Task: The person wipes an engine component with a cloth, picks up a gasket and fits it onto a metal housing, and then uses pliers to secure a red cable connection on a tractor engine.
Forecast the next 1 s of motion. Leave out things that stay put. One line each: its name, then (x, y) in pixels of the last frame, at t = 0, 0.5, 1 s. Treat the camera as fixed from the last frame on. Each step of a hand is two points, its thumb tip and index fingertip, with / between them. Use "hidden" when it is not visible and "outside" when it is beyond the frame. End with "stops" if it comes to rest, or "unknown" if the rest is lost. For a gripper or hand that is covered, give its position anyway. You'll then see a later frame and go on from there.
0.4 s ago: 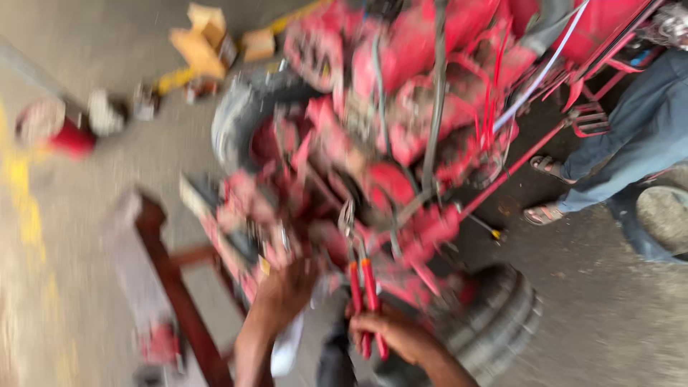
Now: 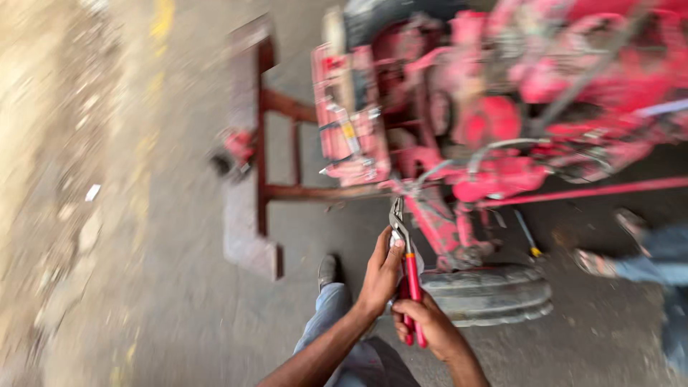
red-handled pliers: (407, 269) (318, 236) (305, 229)
white cloth rag: (413, 261) (268, 282) (175, 324)
left hand: (395, 241)/(393, 227) (236, 270)/(241, 259) (145, 306)/(161, 298)
right hand: (397, 302)/(397, 303) (324, 266)/(334, 252) (310, 256)/(319, 234)

